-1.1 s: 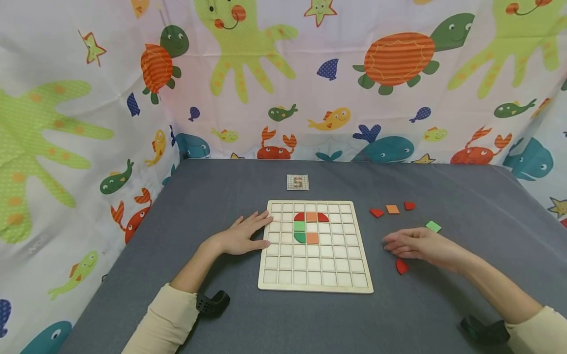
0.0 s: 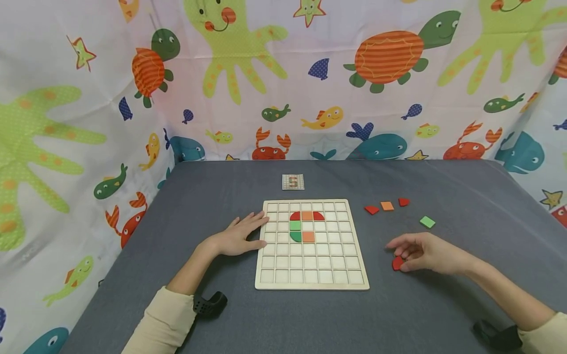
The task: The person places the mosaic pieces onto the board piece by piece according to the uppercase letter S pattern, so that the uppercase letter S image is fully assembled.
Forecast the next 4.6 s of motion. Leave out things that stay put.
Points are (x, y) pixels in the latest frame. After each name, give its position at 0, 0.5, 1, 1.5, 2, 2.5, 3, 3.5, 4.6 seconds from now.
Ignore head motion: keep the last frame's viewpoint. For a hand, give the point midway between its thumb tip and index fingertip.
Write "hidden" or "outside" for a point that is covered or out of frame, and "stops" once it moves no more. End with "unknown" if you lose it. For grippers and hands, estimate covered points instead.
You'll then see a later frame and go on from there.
red quarter-circle tile: (398, 264) (398, 261) (397, 245) (374, 233) (353, 233) (333, 235) (324, 234) (322, 236) (321, 238)
right hand: (395, 256) (394, 259) (391, 246) (373, 234) (353, 231) (333, 232) (324, 230) (324, 233) (321, 233)

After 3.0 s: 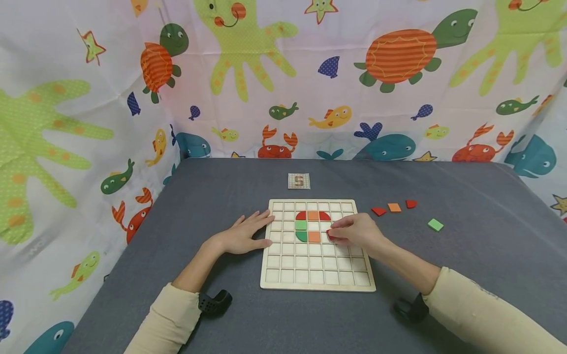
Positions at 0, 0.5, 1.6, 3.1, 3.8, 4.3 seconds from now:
right hand: (331, 230) (330, 233) (328, 233) (399, 193) (437, 193) (443, 202)

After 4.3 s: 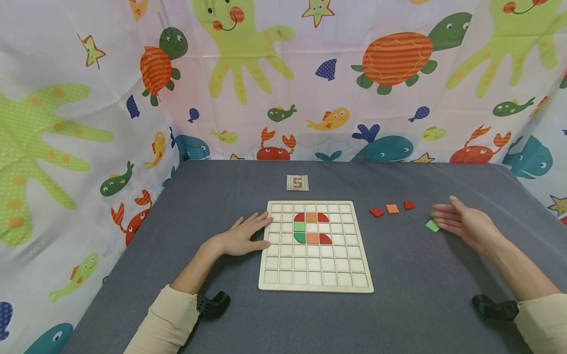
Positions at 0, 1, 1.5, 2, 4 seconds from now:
light green square tile: (432, 226) (430, 225) (433, 225) (432, 221) (362, 237)
right hand: (440, 203) (426, 221) (426, 221) (427, 220) (363, 235)

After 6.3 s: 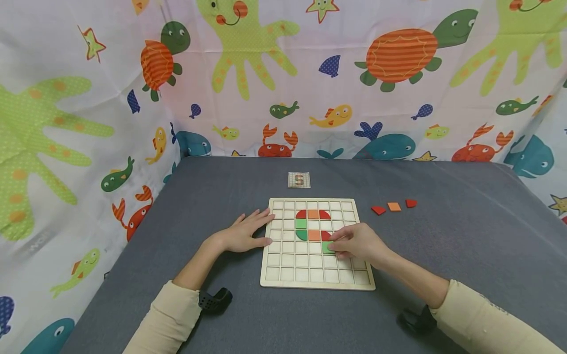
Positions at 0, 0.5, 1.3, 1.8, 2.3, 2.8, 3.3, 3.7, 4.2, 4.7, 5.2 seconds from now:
right hand: (330, 244) (331, 243) (367, 200) (404, 188) (427, 181) (425, 179) (415, 182) (407, 197) (403, 201) stops

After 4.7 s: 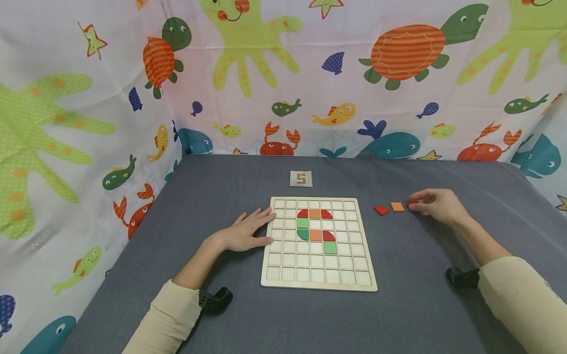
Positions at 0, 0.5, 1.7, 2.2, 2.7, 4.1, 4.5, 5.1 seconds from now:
red quarter-circle tile: (413, 203) (412, 201) (385, 219) (368, 236) (350, 251) (332, 260) stops
right hand: (410, 203) (408, 204) (381, 221) (366, 232) (348, 246) (334, 259) (334, 260) (348, 235)

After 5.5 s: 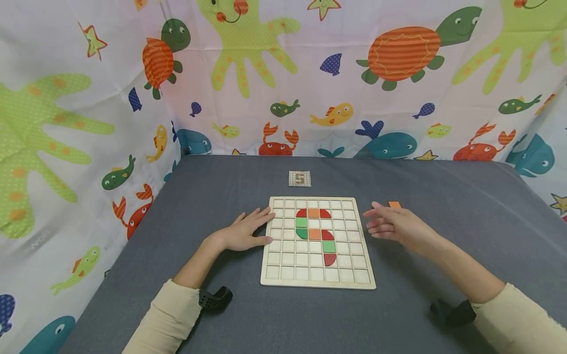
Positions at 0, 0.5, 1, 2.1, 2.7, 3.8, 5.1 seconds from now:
orange square tile: (394, 205) (394, 205) (394, 205) (394, 205) (394, 208) (396, 209) (374, 214)
right hand: (369, 211) (395, 196) (407, 190) (393, 189) (391, 202) (391, 205) (373, 211)

